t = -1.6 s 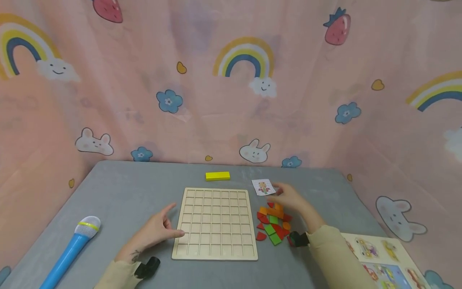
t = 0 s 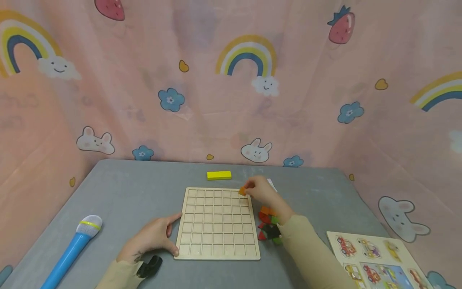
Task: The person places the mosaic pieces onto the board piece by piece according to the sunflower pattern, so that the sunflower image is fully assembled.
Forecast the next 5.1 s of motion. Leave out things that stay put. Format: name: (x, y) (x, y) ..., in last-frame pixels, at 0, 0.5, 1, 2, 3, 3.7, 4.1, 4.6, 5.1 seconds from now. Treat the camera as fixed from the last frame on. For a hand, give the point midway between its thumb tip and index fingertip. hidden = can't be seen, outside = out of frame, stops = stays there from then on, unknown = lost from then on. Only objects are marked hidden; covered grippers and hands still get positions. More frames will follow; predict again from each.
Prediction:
orange square tile: (243, 192) (218, 201) stops
red triangle tile: (273, 205) (273, 205) (273, 205) (271, 204) (209, 201) stops
right hand: (251, 190) (226, 197) (224, 197) (276, 203) (214, 199) (214, 200) (216, 194) (270, 197) (263, 216)

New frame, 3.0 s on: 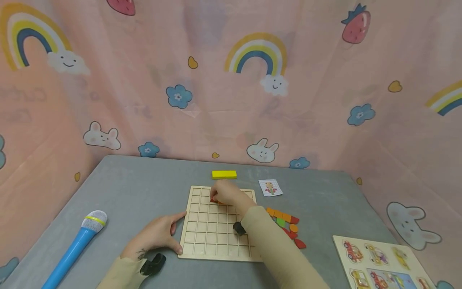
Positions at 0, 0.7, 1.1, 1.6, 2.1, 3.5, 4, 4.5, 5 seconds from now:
red triangle tile: (267, 216) (267, 216) (267, 216) (267, 216) (266, 216) (230, 199) stops
orange round tile: (293, 228) (293, 228) (293, 228) (293, 228) (293, 228) (293, 228) (293, 228) (293, 227) (263, 219)
right hand: (219, 198) (219, 199) (221, 193) (276, 198) (268, 217) (237, 199) (260, 193) (300, 223) unknown

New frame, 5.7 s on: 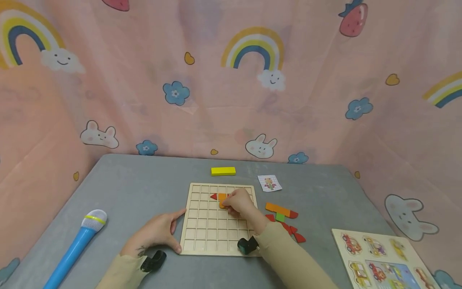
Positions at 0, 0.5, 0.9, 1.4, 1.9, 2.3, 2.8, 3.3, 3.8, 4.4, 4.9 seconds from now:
orange square tile: (270, 206) (270, 206) (270, 206) (269, 205) (224, 197) (212, 203) stops
orange square tile: (278, 210) (278, 210) (278, 210) (278, 210) (278, 210) (278, 210) (278, 210) (278, 210) (277, 209) (238, 201) (231, 205)
right hand: (231, 203) (230, 204) (262, 195) (274, 208) (233, 195) (219, 201) (223, 197) (275, 198) (282, 209) (246, 199) (239, 202)

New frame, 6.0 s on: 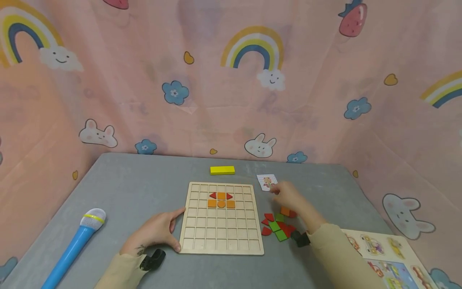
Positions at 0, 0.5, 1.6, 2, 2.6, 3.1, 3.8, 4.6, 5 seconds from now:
orange square tile: (285, 211) (284, 210) (222, 211) stops
red triangle tile: (266, 222) (266, 222) (266, 222) (266, 222) (266, 222) (265, 221) (260, 214) (231, 213) (231, 213)
right hand: (277, 195) (290, 211) (229, 208) (227, 210) (265, 193) (273, 217) (267, 216) (239, 212) (238, 211)

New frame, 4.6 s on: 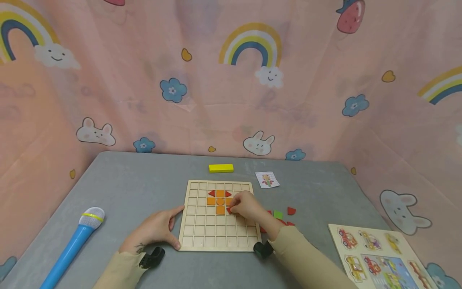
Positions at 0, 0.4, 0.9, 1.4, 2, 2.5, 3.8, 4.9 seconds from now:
red triangle tile: (291, 224) (291, 224) (290, 225) (290, 225) (288, 221) (220, 204) (211, 211) (211, 210)
right hand: (237, 209) (237, 209) (259, 194) (293, 219) (292, 219) (230, 204) (218, 209) (280, 209)

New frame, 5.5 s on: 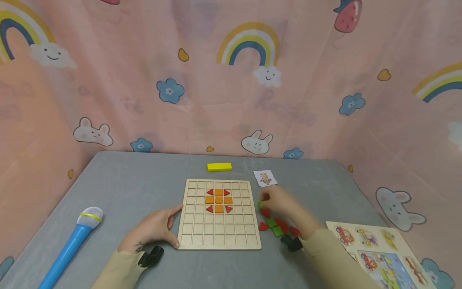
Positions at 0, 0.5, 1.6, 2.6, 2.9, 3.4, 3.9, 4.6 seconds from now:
green square tile: (261, 205) (220, 218) stops
green square tile: (271, 222) hidden (271, 222) (230, 218) (219, 228) stops
green square tile: (277, 231) (277, 231) (277, 231) (277, 231) (277, 231) (277, 231) (277, 231) (258, 220)
right hand: (267, 205) (228, 215) (276, 218) (240, 216) (229, 226) (230, 219) (274, 220) (267, 222)

